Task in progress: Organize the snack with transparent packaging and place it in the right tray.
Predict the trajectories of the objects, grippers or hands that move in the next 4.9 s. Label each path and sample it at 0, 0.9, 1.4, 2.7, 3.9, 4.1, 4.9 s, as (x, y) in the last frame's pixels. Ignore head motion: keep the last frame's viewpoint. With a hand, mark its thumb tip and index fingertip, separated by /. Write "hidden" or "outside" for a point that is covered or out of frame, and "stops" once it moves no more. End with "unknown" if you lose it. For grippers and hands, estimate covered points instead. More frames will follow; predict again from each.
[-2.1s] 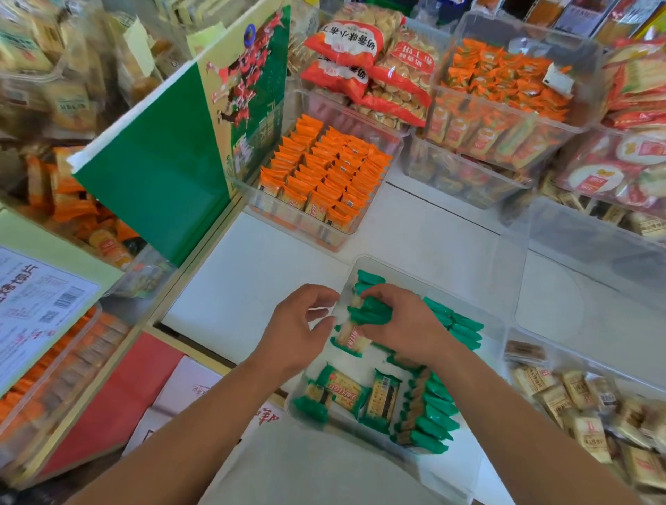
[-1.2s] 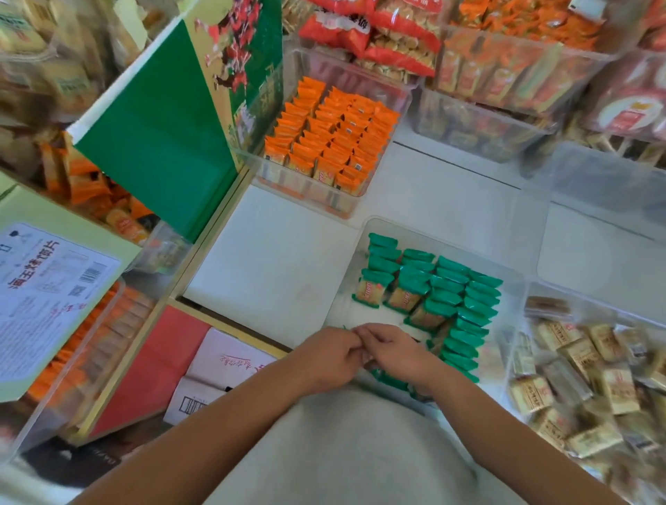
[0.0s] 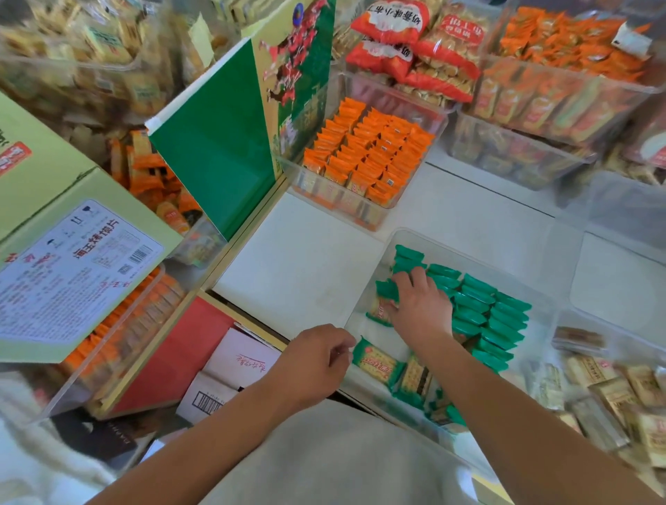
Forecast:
green-edged cracker packet: (384, 304) (404, 290) (404, 290) (404, 290) hidden hidden hidden
green-edged cracker packet: (377, 362) (402, 350) (376, 337) (371, 340) (388, 308) stops
green-edged cracker packet: (414, 379) (414, 379) (414, 379) (414, 379) (414, 379) (414, 379) (423, 356)
left hand: (348, 351)/(355, 345) (387, 349)/(392, 347) (370, 322)/(373, 303) (352, 330)/(364, 307) (374, 330)/(379, 314) (388, 348)/(388, 330) (413, 360)/(427, 348)
right hand: (389, 303)/(399, 281) (400, 363)/(402, 332) (373, 344)/(370, 334) (369, 344)/(381, 320) (389, 310)/(423, 270) (418, 312)/(437, 280) (444, 356)/(434, 327)

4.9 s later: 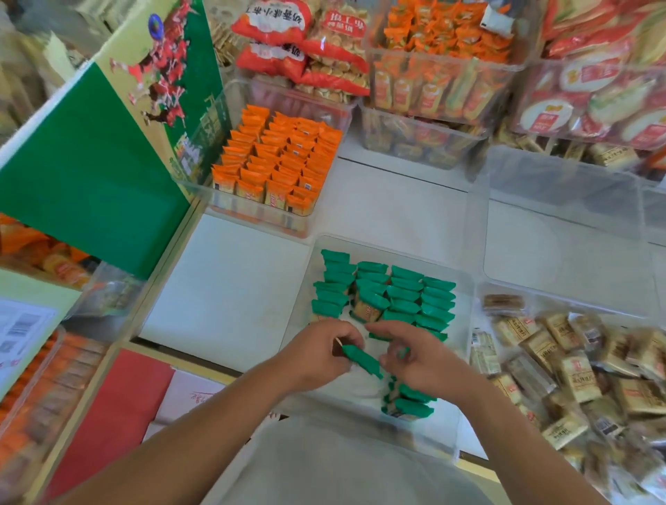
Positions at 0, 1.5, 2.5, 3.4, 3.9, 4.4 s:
green-edged cracker packet: (360, 359) (353, 339) (365, 320) hidden hidden hidden
green-edged cracker packets: (412, 406) (412, 406) (412, 404) (364, 336) (360, 339) (357, 334)
left hand: (352, 365)/(362, 352) (328, 338)/(333, 312) (407, 418)/(416, 383) (350, 345)/(361, 323) (347, 356)/(341, 353) (348, 381)/(347, 370)
right hand: (379, 356)/(365, 329) (353, 341)/(353, 322) (433, 393)/(431, 382) (409, 390)/(417, 373) (413, 407)/(425, 383) (422, 420)/(422, 392)

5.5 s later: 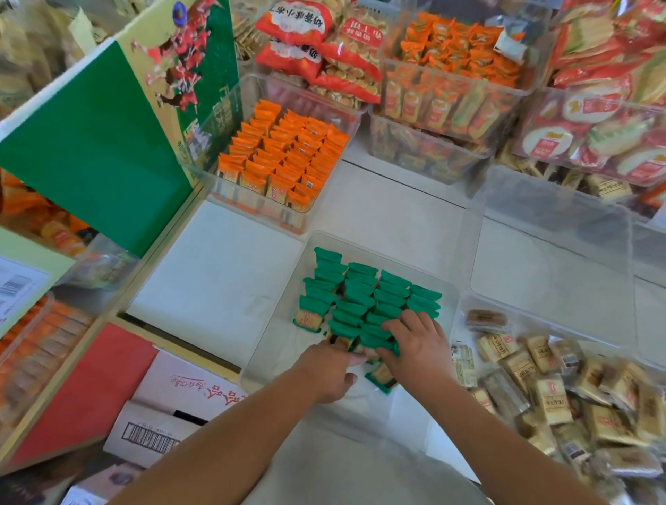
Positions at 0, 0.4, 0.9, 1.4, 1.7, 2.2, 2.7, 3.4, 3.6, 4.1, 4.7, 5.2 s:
clear plastic tray of green snack packets: (354, 335) (354, 335) (354, 335) (354, 335) (354, 335) (354, 335) (354, 335) (354, 335) (355, 339) (377, 296) (399, 219) (403, 205)
green-edged cracker packets: (342, 333) (342, 333) (345, 333) (338, 343) (332, 339) (331, 362) hidden hidden hidden hidden hidden hidden
green-edged cracker packets: (383, 370) (382, 368) (391, 360) (363, 364) (359, 343) (355, 340) (345, 338) (404, 223) stops
left hand: (356, 372)/(368, 350) (355, 367)/(370, 345) (339, 345)/(333, 343) (330, 357)/(325, 350) (325, 356)/(317, 351) (333, 383)/(335, 367) (318, 362)/(318, 344) (332, 364)/(331, 340) (340, 357)/(338, 330) (366, 295)/(355, 297) (392, 227)/(381, 218) (402, 246)/(388, 249)
right hand: (380, 358)/(389, 332) (385, 359)/(395, 295) (384, 371)/(397, 313) (370, 360)/(370, 370) (358, 364)/(354, 339) (346, 351)/(355, 337) (350, 345)/(345, 334) (379, 383)/(380, 372) (373, 370)/(376, 350) (387, 300)/(384, 294) (408, 215)/(399, 223) (405, 254)/(411, 246)

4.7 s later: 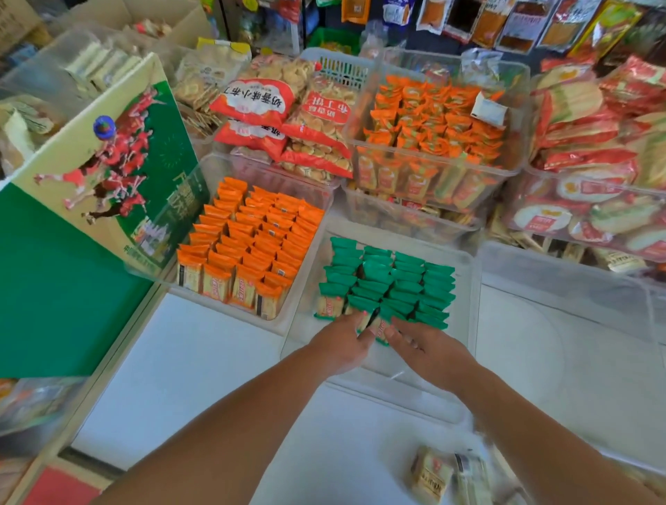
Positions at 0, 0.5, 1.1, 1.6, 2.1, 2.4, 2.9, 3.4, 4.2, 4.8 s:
clear plastic tray of green snack packets: (383, 312) (386, 296) (381, 293) stops
tan snack in clear wrapper: (431, 474) (431, 474) (431, 474) (431, 474) (436, 470) outside outside outside outside (558, 395)
tan snack in clear wrapper: hidden hidden hidden hidden outside outside outside outside (633, 407) (580, 427)
left hand: (375, 325)/(364, 307) (387, 358)/(372, 354) (378, 365)/(359, 359) (430, 418)/(428, 409) outside/(448, 476) outside/(440, 495) outside outside outside (577, 403)/(556, 370)
right hand: (389, 326)/(383, 318) (390, 373)/(397, 354) (395, 375)/(397, 375) (474, 439)/(473, 451) outside outside outside outside (660, 422)/(665, 399) outside

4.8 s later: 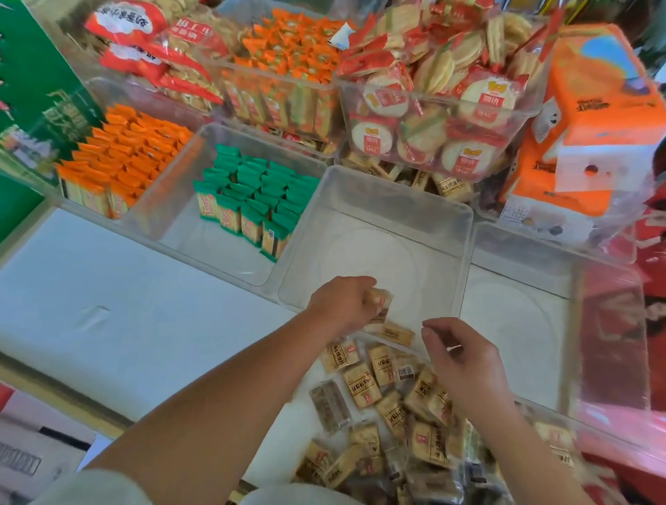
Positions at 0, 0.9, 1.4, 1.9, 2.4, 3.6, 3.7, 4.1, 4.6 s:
tan snack in clear wrapper: (377, 304) (337, 290) stops
brown snacks in clear wrappers: (322, 334) (321, 337) (273, 402) (392, 475) outside outside outside outside (528, 360)
brown snacks in clear wrappers: (331, 406) (326, 401) (325, 404) outside outside outside outside outside (646, 419)
left hand: (375, 302)/(373, 279) (318, 352)/(303, 337) (283, 414)/(270, 400) (394, 499)/(376, 481) outside outside outside outside (553, 378)/(547, 351)
right hand: (427, 335)/(422, 330) (316, 415)/(335, 374) (308, 429)/(327, 394) outside/(501, 496) outside outside outside outside (628, 402)/(664, 389)

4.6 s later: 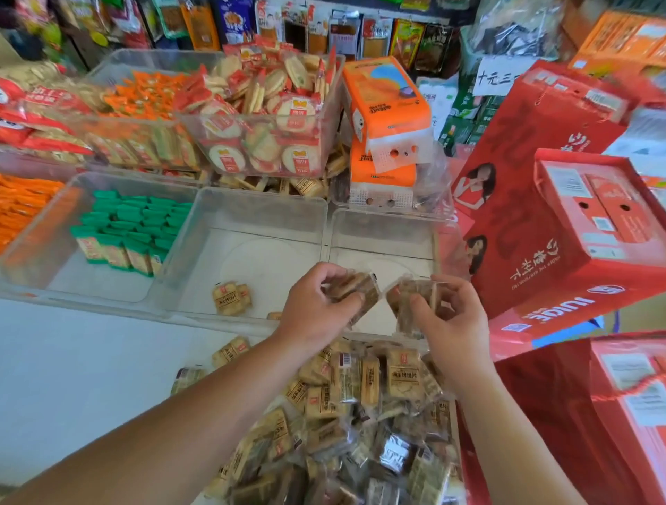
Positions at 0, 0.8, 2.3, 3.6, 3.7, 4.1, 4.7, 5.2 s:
brown snacks in clear wrappers: (352, 292) (357, 314) hidden (344, 313) (344, 313) (344, 313) hidden hidden
brown snacks in clear wrappers: (416, 302) (400, 319) hidden (419, 325) stops
tan snacks in clear wrappers: (347, 377) (347, 377) (258, 278) (236, 294) (236, 294) (236, 294) (236, 294) hidden
tan snack in clear wrapper: (404, 373) (404, 373) (315, 280) (280, 270) stops
tan snack in clear wrapper: (188, 380) (188, 380) hidden (190, 399) (189, 392) (236, 352) (235, 347) (249, 289)
tan snack in clear wrapper: (260, 379) (260, 379) (260, 379) (243, 384) (236, 379) (262, 343) (305, 294) (280, 262)
left hand: (362, 296)/(353, 277) (347, 322)/(352, 314) (258, 287)/(230, 255) (189, 416)/(171, 399) (187, 405)/(172, 386) (239, 362)/(231, 346) (248, 363)/(228, 326) (246, 304)/(240, 279)
right hand: (413, 298)/(431, 281) (396, 315)/(401, 302) (308, 267)/(319, 264) (236, 396)/(246, 362) (224, 391)/(240, 359) (245, 364)/(272, 322) (286, 298)/(313, 269) (268, 271)/(285, 245)

